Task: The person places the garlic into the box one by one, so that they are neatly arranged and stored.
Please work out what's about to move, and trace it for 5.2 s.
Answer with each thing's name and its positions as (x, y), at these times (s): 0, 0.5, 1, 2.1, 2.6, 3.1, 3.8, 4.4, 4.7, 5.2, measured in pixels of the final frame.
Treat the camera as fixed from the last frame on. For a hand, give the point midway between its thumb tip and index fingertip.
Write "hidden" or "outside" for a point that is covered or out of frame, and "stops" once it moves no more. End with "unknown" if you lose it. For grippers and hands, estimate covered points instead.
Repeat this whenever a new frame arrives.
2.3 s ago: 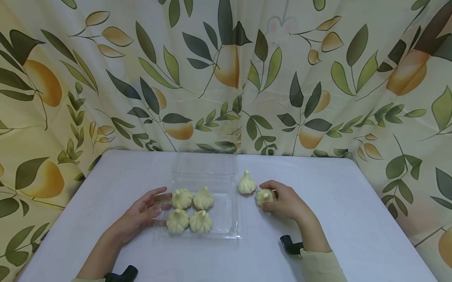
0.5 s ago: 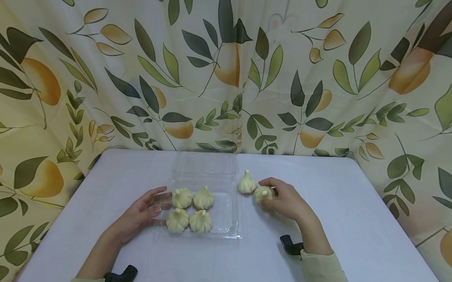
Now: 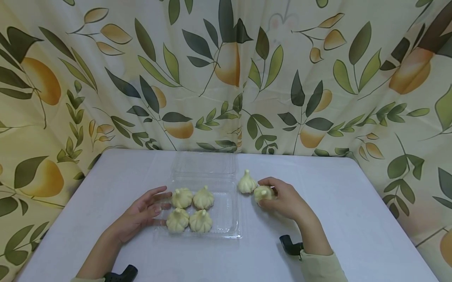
white garlic bulb: (263, 196) (263, 196) (261, 195) (259, 194) (258, 194) (256, 194) (254, 194) (253, 195) (251, 195) (248, 196)
right hand: (267, 193) (266, 193) (265, 193) (262, 193) (260, 193) (259, 193) (257, 193) (255, 194) (254, 195) (251, 196)

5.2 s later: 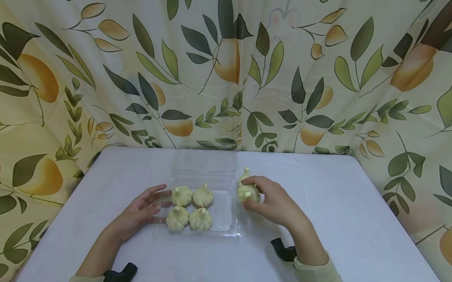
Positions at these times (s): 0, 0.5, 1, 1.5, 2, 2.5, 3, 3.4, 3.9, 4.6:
white garlic bulb: (248, 194) (246, 195) (244, 196) (242, 198) (240, 199) (239, 197) (239, 196) (239, 196) (238, 196) (235, 199)
right hand: (251, 194) (249, 195) (246, 196) (244, 198) (241, 199) (240, 196) (240, 194) (239, 195) (237, 195) (234, 198)

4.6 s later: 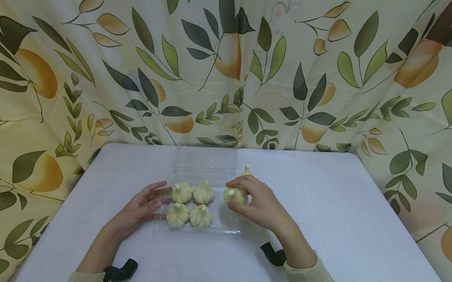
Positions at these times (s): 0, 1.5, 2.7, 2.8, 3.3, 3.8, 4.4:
white garlic bulb: (235, 197) (226, 206) (218, 215) (218, 215) (217, 215) (220, 214) (222, 215)
right hand: (235, 195) (225, 205) (219, 213) (219, 213) (220, 214) (219, 210) (235, 189)

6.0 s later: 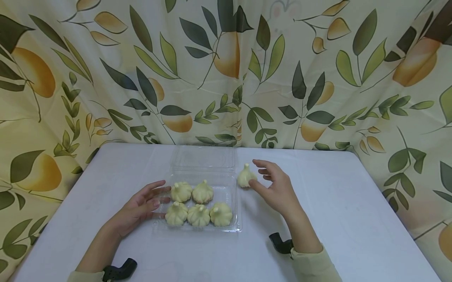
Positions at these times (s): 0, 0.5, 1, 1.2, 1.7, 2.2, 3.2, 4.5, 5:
right hand: (259, 172) (260, 172) (257, 173) (256, 174) (254, 172) (254, 173) (252, 179) (252, 185) (253, 183)

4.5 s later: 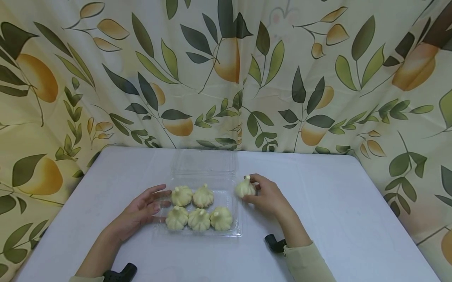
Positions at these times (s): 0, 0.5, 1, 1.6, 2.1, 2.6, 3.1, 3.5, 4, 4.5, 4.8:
white garlic bulb: (245, 188) (246, 187) (247, 185) (250, 183) (251, 181) (251, 180) (249, 180) (245, 180) (240, 183) (235, 184) (230, 186)
right hand: (252, 188) (253, 187) (254, 185) (256, 183) (258, 181) (258, 179) (255, 179) (252, 179) (247, 182) (241, 184) (237, 186)

